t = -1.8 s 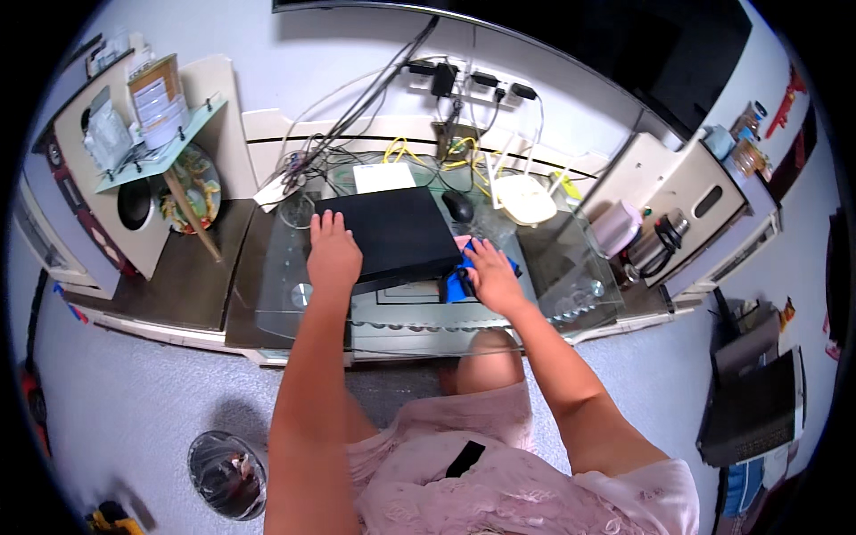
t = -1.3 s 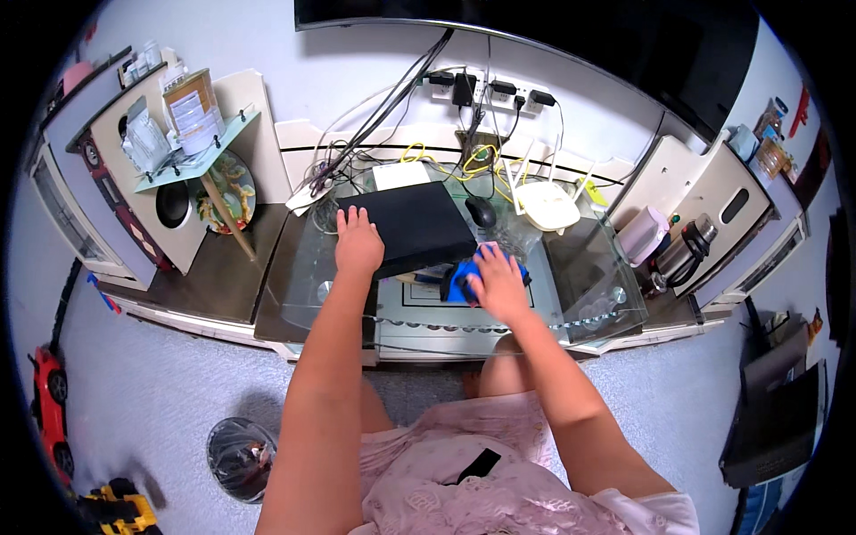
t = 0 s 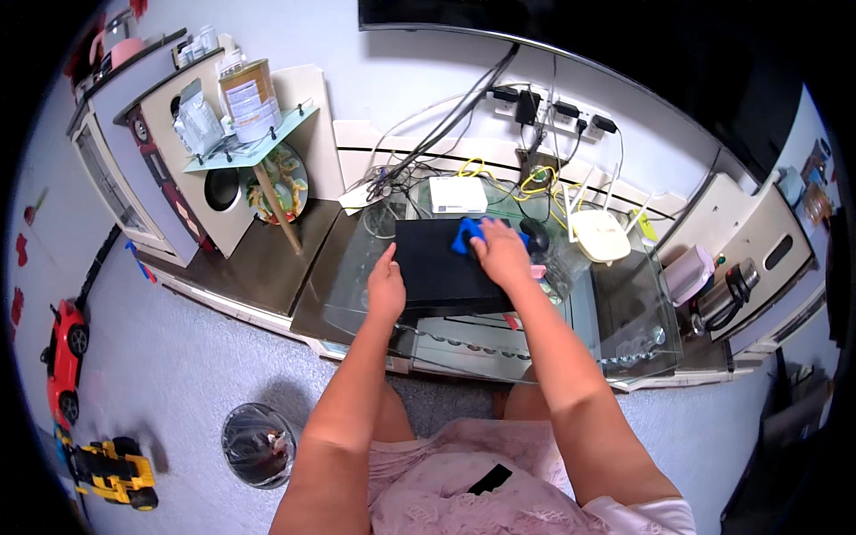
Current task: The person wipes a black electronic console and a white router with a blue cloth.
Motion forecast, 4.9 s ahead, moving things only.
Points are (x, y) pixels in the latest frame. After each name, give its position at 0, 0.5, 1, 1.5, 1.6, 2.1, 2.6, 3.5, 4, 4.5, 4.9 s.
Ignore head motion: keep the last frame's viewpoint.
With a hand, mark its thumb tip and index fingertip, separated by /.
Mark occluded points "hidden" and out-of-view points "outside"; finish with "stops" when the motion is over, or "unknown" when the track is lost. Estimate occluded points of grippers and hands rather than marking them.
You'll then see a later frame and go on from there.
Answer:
blue cloth: (476, 237) (421, 256) (472, 238) (469, 259) (475, 273) (469, 231) (464, 265) (421, 254) (410, 253) (410, 247) (430, 268)
left hand: (392, 258)/(393, 242) (392, 257)/(394, 244) (392, 257)/(392, 242) (393, 254)/(393, 239) (391, 255)/(392, 239) (392, 256)/(393, 241) (394, 255)/(394, 239) (391, 255)/(382, 238) (373, 247)/(379, 236) (382, 247)/(364, 237) (388, 248)/(381, 236)
right hand: (469, 239)/(479, 222) (415, 268)/(419, 247) (471, 241)/(477, 225) (467, 264)/(473, 243) (469, 280)/(474, 257) (466, 231)/(475, 215) (459, 272)/(466, 249) (414, 264)/(417, 241) (403, 262)/(404, 240) (401, 255)/(405, 234) (429, 270)/(433, 250)

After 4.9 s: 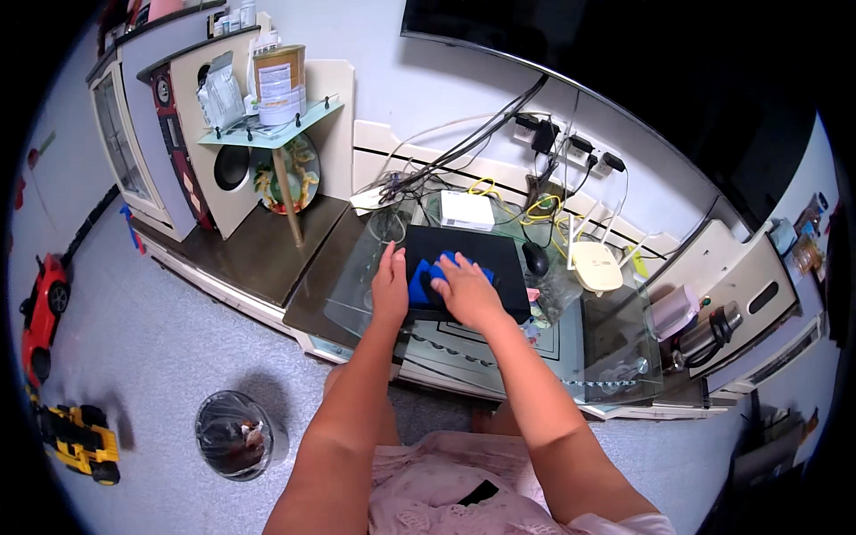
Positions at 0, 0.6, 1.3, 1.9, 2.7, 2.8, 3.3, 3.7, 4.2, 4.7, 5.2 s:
blue cloth: (436, 277) (449, 251) (481, 250) (481, 268) (560, 474) outside hidden hidden hidden hidden hidden
black electronic console: (465, 273) (466, 272) (463, 270) (451, 282) (406, 260) hidden hidden hidden hidden hidden hidden
left hand: (397, 252)/(390, 239) (408, 264)/(412, 245) (406, 263)/(417, 252) (392, 282)/(403, 274) (380, 286)/(379, 272) (437, 357)/(433, 347) (675, 531)/(661, 529) unknown
right hand: (435, 279)/(440, 260) (447, 252)/(457, 235) (479, 247)/(489, 234) (472, 287)/(480, 252) (585, 458)/(556, 460) outside/(618, 528) unknown

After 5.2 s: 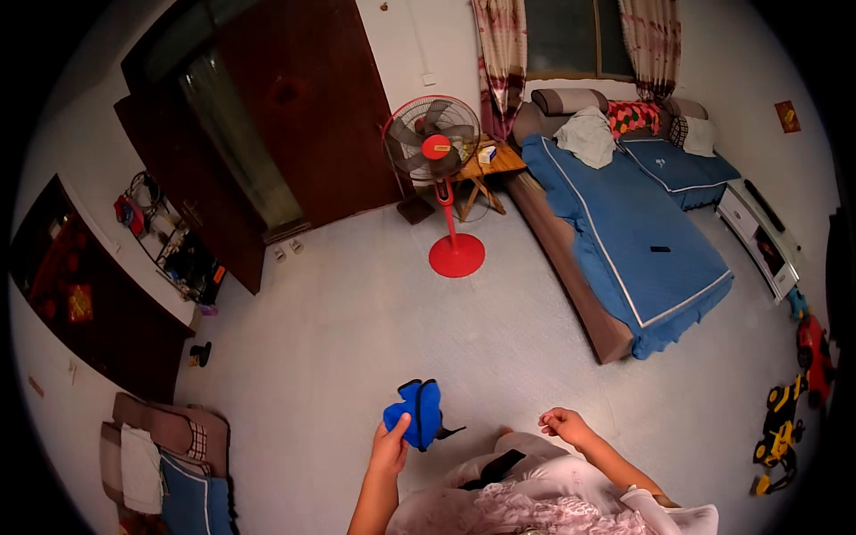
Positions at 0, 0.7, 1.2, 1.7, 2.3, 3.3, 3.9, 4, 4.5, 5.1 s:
blue cloth: (417, 413) (324, 322) (309, 244) (329, 192) (342, 165) (383, 145) (383, 147) (382, 146) (381, 145) (385, 138)
black power plug with cord: hidden hidden hidden (473, 138) (473, 138) (474, 142) (471, 107) (460, 91) (438, 78) (437, 77)
left hand: (402, 411)/(405, 406) (307, 313)/(312, 315) (298, 234)/(306, 239) (320, 182)/(324, 187) (337, 155)/(342, 161) (382, 140)/(381, 144) (383, 143)/(383, 147) (383, 142)/(383, 146) (380, 138)/(381, 144) (386, 132)/(388, 138)
right hand: (546, 415)/(540, 417) (402, 279)/(403, 281) (386, 246)/(389, 249) (345, 181)/(346, 184) (409, 162)/(408, 166) (483, 153)/(488, 155) (474, 120)/(478, 122) (465, 101)/(468, 103) (443, 82)/(446, 85) (443, 81)/(446, 84)

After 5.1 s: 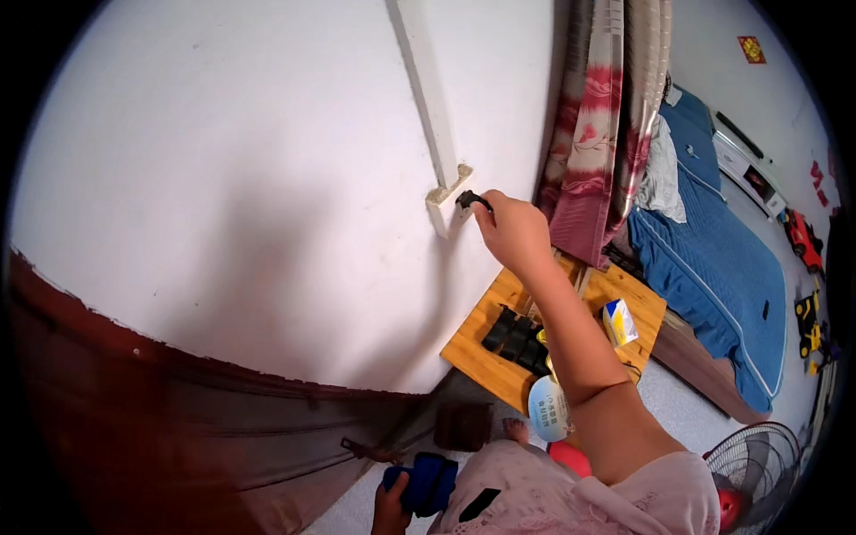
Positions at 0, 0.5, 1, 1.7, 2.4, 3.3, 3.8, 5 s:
blue cloth: (424, 484) (427, 472) (420, 435) outside hidden hidden hidden hidden
black power plug with cord: (467, 199) (464, 201) (446, 195) hidden hidden hidden hidden hidden
left hand: (403, 467)/(407, 462) (405, 456)/(406, 448) (398, 416)/(418, 410) outside unknown
right hand: (477, 201)/(492, 210) (469, 205)/(485, 214) (452, 229)/(464, 211) outside unknown

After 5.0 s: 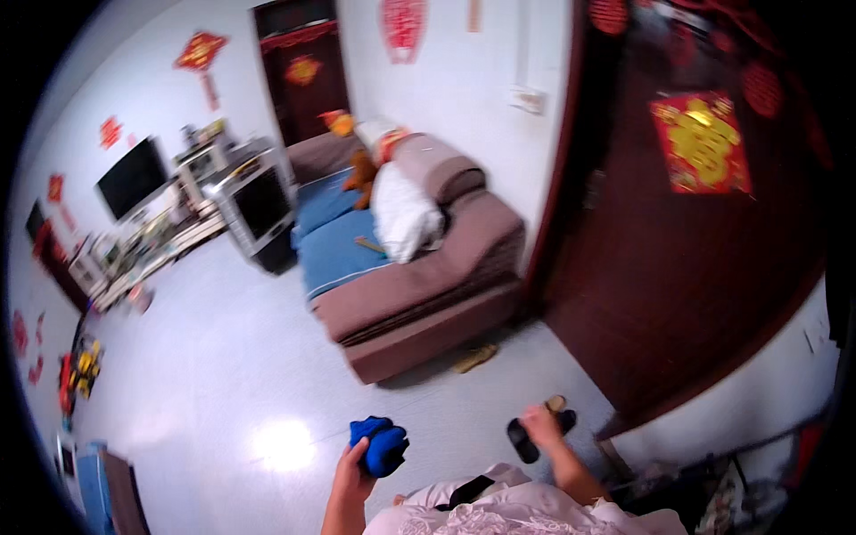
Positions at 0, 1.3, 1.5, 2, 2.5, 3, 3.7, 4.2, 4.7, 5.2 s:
blue cloth: (379, 445) (159, 420) (149, 409) (133, 389) (108, 357) (107, 313) (117, 293) (118, 281) (137, 263) (130, 263)
left hand: (373, 430)/(384, 419) (154, 433)/(159, 436) (140, 419)/(146, 423) (124, 392)/(128, 395) (110, 371)/(109, 377) (103, 314)/(106, 313) (114, 298)/(114, 300) (116, 283)/(116, 280) (127, 302)/(128, 310) (126, 267)/(130, 270)
right hand: (538, 421)/(537, 417) (161, 401)/(156, 397) (153, 393)/(148, 389) (139, 375)/(137, 372) (105, 342)/(103, 341) (107, 306)/(111, 312) (119, 285)/(120, 287) (121, 280)/(121, 278) (136, 267)/(136, 267) (130, 260)/(133, 263)

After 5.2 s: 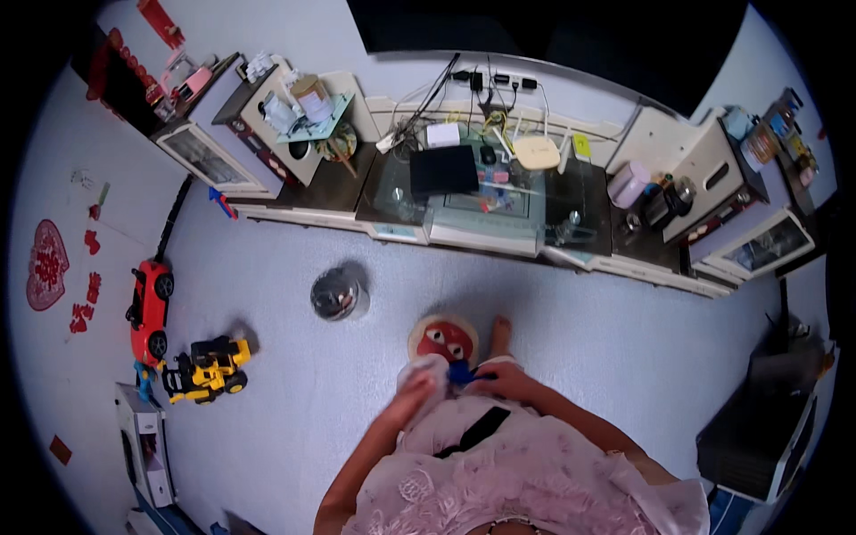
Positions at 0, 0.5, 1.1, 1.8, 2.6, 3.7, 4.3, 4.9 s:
blue cloth: (461, 373) (503, 226) (452, 177) (462, 163) (461, 152) (436, 160) (438, 164) (452, 179)
left hand: (433, 377)/(439, 368) (480, 354)/(481, 368) (448, 291)/(444, 295) (435, 204)/(430, 194) (422, 173)/(412, 164) stops
right hand: (478, 383)/(479, 378) (502, 222)/(504, 225) (434, 178)/(435, 159) (441, 161)/(450, 147) (440, 146)/(451, 133) (415, 158)/(420, 145) (417, 155)/(425, 142) (433, 176)/(440, 162)

